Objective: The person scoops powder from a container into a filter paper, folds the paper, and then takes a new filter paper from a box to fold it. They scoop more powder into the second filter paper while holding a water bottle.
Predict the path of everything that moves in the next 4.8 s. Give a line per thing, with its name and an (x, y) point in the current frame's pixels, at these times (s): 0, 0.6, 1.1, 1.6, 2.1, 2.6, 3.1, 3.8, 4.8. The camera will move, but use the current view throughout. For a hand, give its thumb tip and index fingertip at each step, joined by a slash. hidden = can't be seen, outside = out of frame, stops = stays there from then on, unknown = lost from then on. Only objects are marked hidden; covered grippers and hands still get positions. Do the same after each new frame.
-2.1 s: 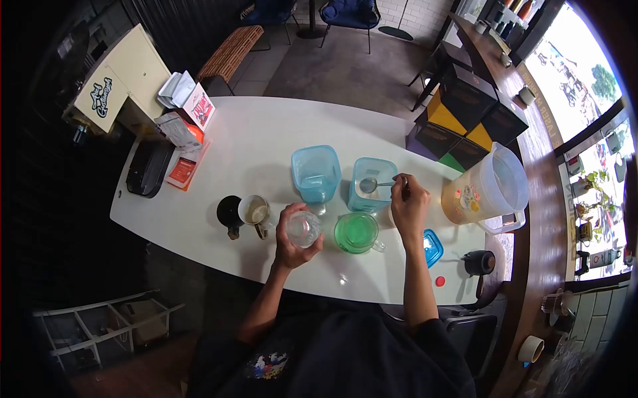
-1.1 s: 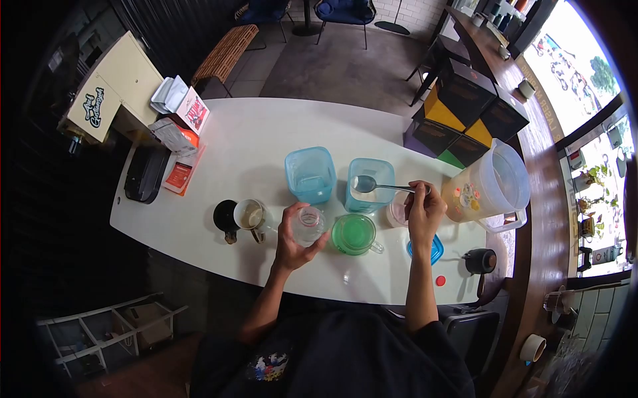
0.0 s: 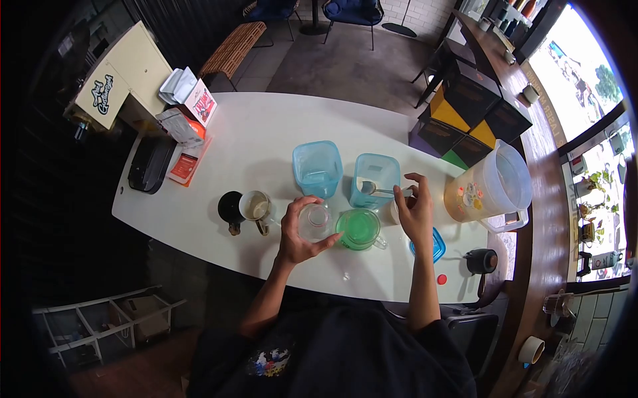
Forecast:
clear plastic bottle: (314, 220) (316, 230) (314, 232) (302, 234) (298, 254) (339, 284) (411, 293) (444, 281) (445, 275)
black kettle lid with wooden knob: (490, 260) (490, 260) (490, 260) (490, 260) (490, 260) (490, 260) (490, 260) (505, 260) (508, 266)
left hand: (338, 235)/(313, 199) (339, 245)/(315, 204) (331, 252)/(320, 211) (317, 247)/(311, 213) (308, 259)/(312, 235) (351, 306)/(363, 279) (416, 311)/(429, 289) (448, 290)/(455, 269) (450, 284)/(455, 262)
right hand: (396, 187)/(406, 178) (399, 203)/(417, 186) (395, 235)/(419, 221) (346, 266)/(360, 255) (281, 280)/(305, 259) (306, 297)/(336, 279) (474, 300)/(479, 297) (503, 262)/(510, 260) (507, 266)/(512, 264)

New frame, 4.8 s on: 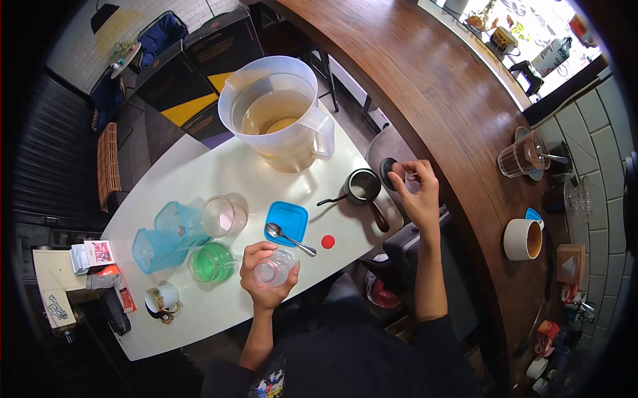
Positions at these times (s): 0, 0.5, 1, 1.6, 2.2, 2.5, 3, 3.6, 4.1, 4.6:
clear plastic bottle: (273, 269) (269, 272) (269, 273) (272, 279) (268, 283) (267, 282) (264, 281) (260, 275) stops
black kettle lid with wooden knob: (392, 173) (385, 172) (383, 174) (392, 178) (383, 177) (387, 176) (384, 177) (385, 175) (384, 180) (379, 184)
left hand: (299, 266)/(270, 251) (294, 268)/(265, 253) (298, 273)/(265, 256) (300, 283)/(263, 260) (289, 282)/(260, 266) (287, 282)/(258, 265) (285, 281)/(256, 264) (280, 266)/(251, 258) (284, 267)/(250, 254) (282, 268)/(250, 250)
right hand: (389, 176)/(400, 165) (381, 176)/(393, 165) (381, 177)/(393, 166) (394, 175)/(391, 172) (387, 176)/(383, 172) (390, 176)/(386, 170) (385, 177)/(385, 167) (383, 179)/(390, 168) (384, 184)/(388, 174) (382, 187)/(383, 174)

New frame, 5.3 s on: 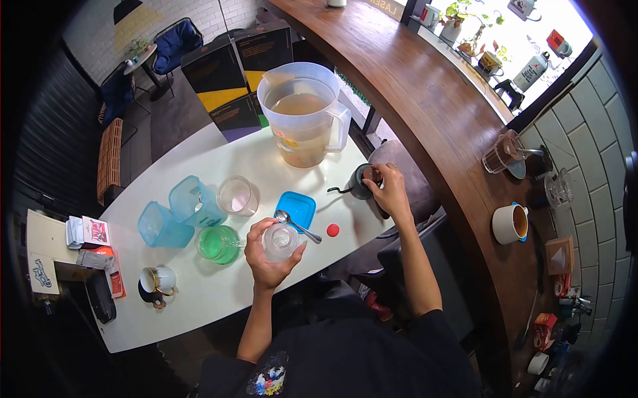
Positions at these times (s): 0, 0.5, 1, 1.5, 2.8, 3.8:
clear plastic bottle: (280, 242) (286, 240) (333, 265) (393, 302) (473, 310) (533, 301)
brown cardboard filter paper box: (559, 256) (559, 256) (559, 256) (559, 256) (560, 255) (538, 289)
left hand: (302, 246)/(270, 221) (304, 245)/(280, 217) (333, 249)/(335, 214) (402, 321)/(414, 287) (475, 331)/(483, 296) (521, 320)/(551, 288)
right hand: (366, 182)/(372, 169) (393, 191)/(402, 209) (339, 304)/(349, 260) (356, 331)/(380, 314) (572, 262)/(574, 259) (531, 298)/(547, 288)

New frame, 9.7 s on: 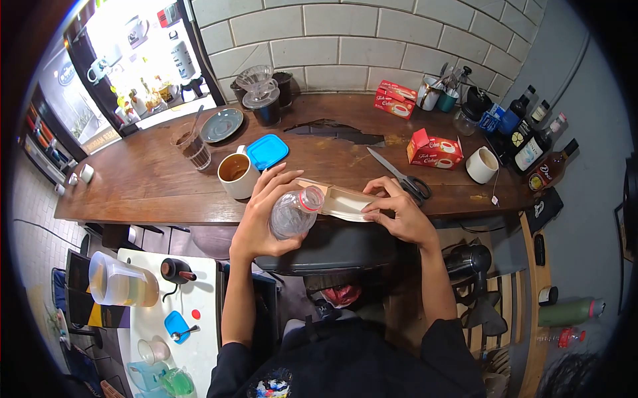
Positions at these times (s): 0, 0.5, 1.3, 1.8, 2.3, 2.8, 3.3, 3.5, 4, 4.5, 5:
clear plastic bottle: (294, 213) (294, 213) (294, 213) (300, 195) (290, 164) (270, 187) (292, 182) (283, 182) (292, 186) stops
brown cardboard filter paper box: (339, 202) (339, 202) (339, 202) (341, 196) (340, 168) (325, 167) (328, 164) stops
white cone filter paper: hidden hidden (350, 207) (387, 181) (396, 183) (370, 231) (338, 228) (338, 224) (346, 208) (349, 199) (355, 188)
left hand: (300, 234)/(302, 189) (301, 234)/(302, 190) (301, 234)/(302, 190) (306, 218)/(303, 172) (313, 179)/(293, 142) (294, 203)/(275, 161) (309, 201)/(286, 154) (304, 203)/(278, 153) (309, 207)/(290, 159) (305, 206)/(286, 154) (306, 204)/(287, 154)
right hand: (368, 217)/(365, 212) (368, 215)/(368, 212) (370, 214)/(371, 210) (417, 181)/(420, 176) (426, 181)/(426, 172) (380, 208)/(382, 182) (348, 203)/(354, 162) (354, 201)/(359, 148) (365, 187)/(346, 149) (363, 175)/(350, 136) (370, 168)/(345, 141)

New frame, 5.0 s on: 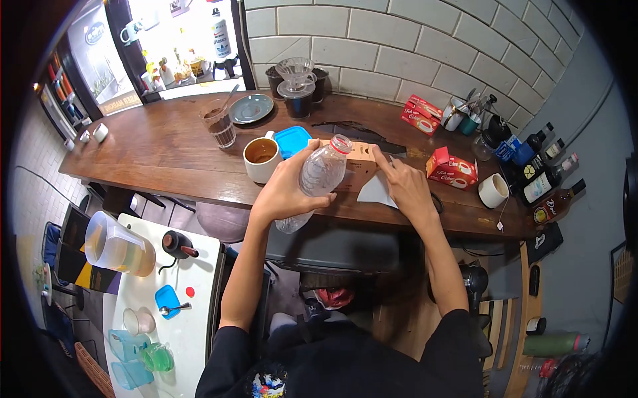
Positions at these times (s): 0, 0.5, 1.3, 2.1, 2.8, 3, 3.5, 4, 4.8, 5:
clear plastic bottle: (321, 176) (319, 175) (276, 252) (188, 395) outside (160, 392) outside (154, 397) (168, 393) (170, 393)
brown cardboard filter paper box: (357, 164) (354, 164) (338, 164) stops
white cone filter paper: (376, 191) (377, 187) (339, 244) (177, 377) (158, 387) (151, 385) (149, 386) (150, 383) (165, 383) (165, 382)
left hand: (330, 198)/(319, 147) (329, 199)/(318, 145) (292, 280)/(295, 233) outside/(174, 384) outside/(158, 394) (170, 392)/(154, 387) (177, 396)/(149, 390) outside/(150, 390) (176, 387)/(159, 386) (179, 388)/(161, 389)
right hand: (393, 175)/(375, 145) (383, 170)/(381, 138) (361, 223)/(359, 213) (174, 370)/(173, 366) (163, 389)/(165, 386) (156, 386)/(158, 385) (153, 387)/(157, 386) (157, 384)/(162, 385) (169, 380)/(177, 381) (170, 379)/(177, 381)

